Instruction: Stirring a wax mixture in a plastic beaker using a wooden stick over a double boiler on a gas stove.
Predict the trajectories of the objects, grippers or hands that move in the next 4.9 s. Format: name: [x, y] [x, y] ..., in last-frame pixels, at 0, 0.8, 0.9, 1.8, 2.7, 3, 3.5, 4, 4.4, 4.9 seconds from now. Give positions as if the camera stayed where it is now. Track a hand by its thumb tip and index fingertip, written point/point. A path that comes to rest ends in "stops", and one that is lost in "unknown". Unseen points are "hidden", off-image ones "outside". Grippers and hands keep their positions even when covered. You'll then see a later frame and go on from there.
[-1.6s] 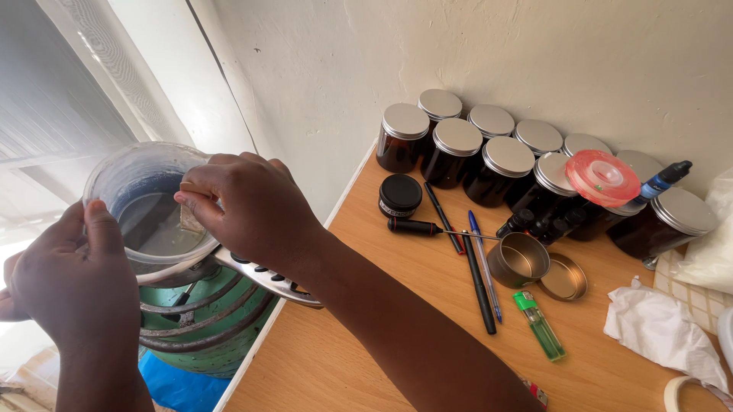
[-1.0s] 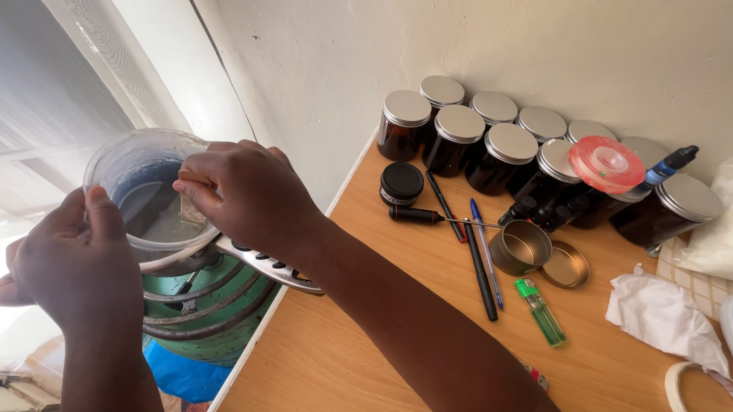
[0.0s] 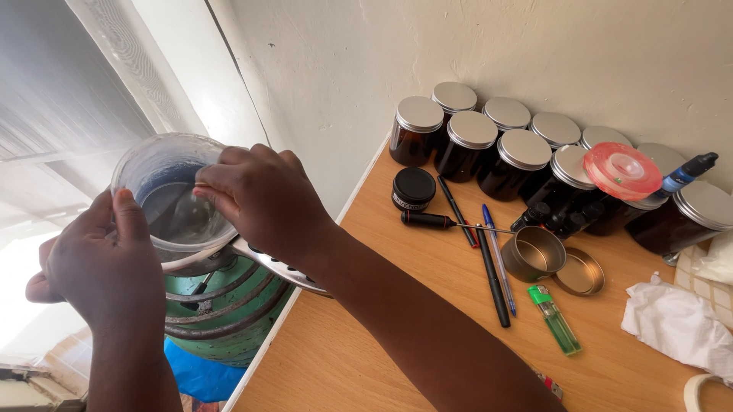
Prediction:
flat wooden stirring stick: [198, 198] [189, 187] [198, 210] [197, 198] [196, 185] [198, 191] [201, 197] [210, 207] [198, 193] [207, 190]
left hand: [121, 193]/[121, 195] [120, 193]/[124, 194] [121, 192]/[122, 196] [122, 194]/[124, 195] [122, 195]/[125, 194] [121, 196]/[125, 193] [119, 194]/[123, 194] [120, 195]/[121, 195] [115, 194]/[136, 205] [120, 193]/[131, 196]
right hand: [202, 193]/[207, 195] [195, 191]/[192, 183] [197, 193]/[206, 200] [201, 185]/[203, 188] [204, 185]/[211, 185] [198, 188]/[206, 186] [209, 186]/[211, 187] [212, 189]/[226, 201] [198, 187]/[221, 198] [212, 180]/[221, 184]

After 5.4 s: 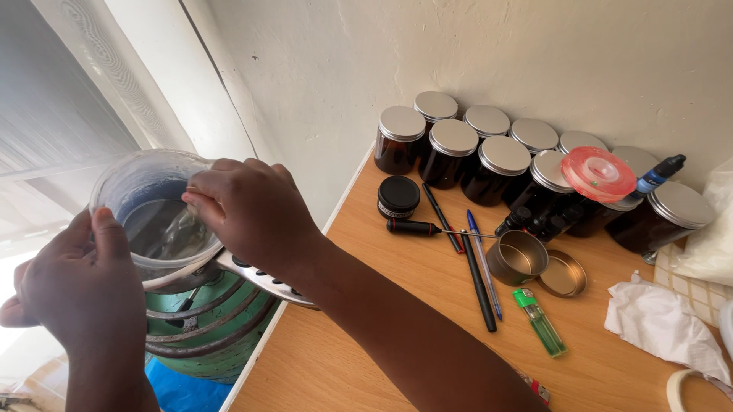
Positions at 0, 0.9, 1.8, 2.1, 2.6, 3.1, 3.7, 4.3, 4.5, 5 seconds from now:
flat wooden stirring stick: [188, 212] [176, 213] [186, 228] [186, 227] [191, 228] [190, 226] [175, 209] [188, 228] [184, 229] [191, 223]
right hand: [192, 196]/[208, 207] [176, 198]/[186, 206] [180, 212]/[195, 217] [185, 209]/[201, 220] [187, 210]/[201, 220] [189, 208]/[199, 215] [175, 203]/[185, 203] [186, 208]/[201, 217] [182, 208]/[213, 223] [194, 204]/[213, 220]

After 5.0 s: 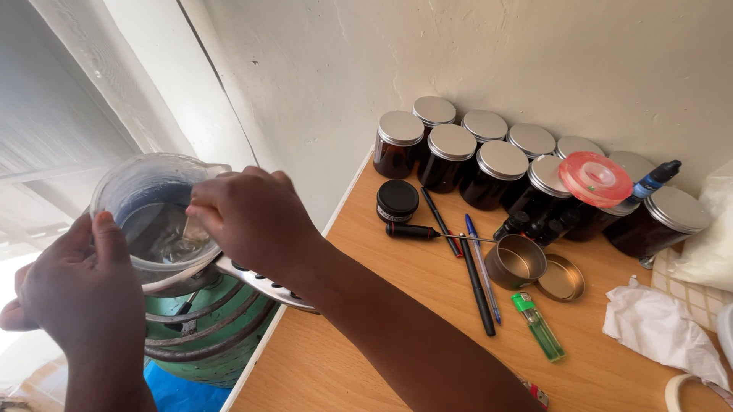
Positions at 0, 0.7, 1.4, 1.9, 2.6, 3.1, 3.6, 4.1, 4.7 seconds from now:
flat wooden stirring stick: [194, 225] [175, 182] [175, 203] [173, 188] [169, 214] [175, 184] [182, 238] [170, 201] [171, 206]
right hand: [197, 207]/[215, 222] [190, 175]/[191, 171] [188, 189]/[194, 194] [188, 188]/[189, 185] [178, 198]/[183, 205] [191, 177]/[192, 174] [181, 219]/[192, 228] [183, 190]/[184, 185] [176, 207]/[188, 211]

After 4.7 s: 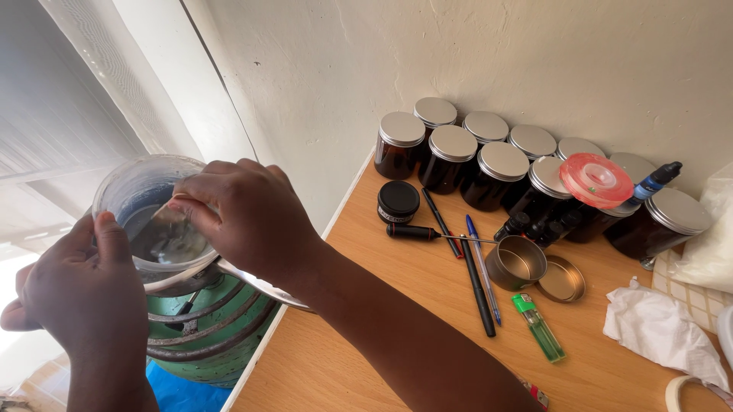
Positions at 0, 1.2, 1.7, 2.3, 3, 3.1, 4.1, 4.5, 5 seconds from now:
flat wooden stirring stick: [172, 206] [177, 225] [181, 205] [178, 234] [189, 229] [186, 211] [178, 215] [172, 222] [173, 213]
right hand: [176, 207]/[189, 211] [176, 211]/[190, 221] [186, 202]/[201, 211] [179, 216]/[194, 226] [190, 209]/[200, 219] [190, 201]/[198, 206] [186, 206]/[191, 207] [177, 210]/[176, 213] [178, 202]/[176, 198]

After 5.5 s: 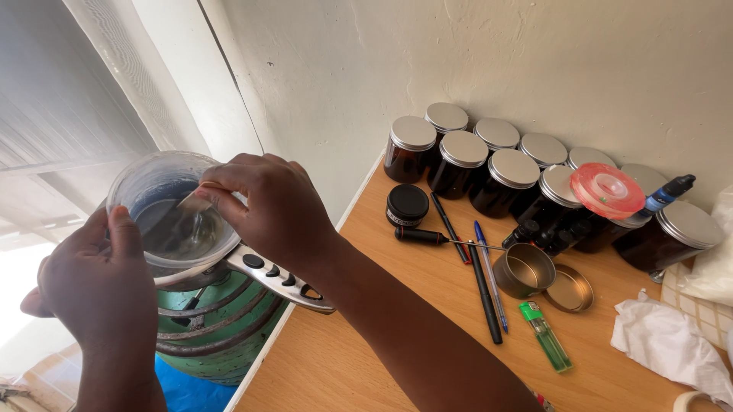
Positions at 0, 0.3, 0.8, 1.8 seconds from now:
flat wooden stirring stick: [197, 199] [187, 218] [194, 210] [244, 222]
right hand: [203, 192]/[204, 191] [190, 206]/[192, 205] [200, 189]/[202, 187] [303, 226]/[318, 244]

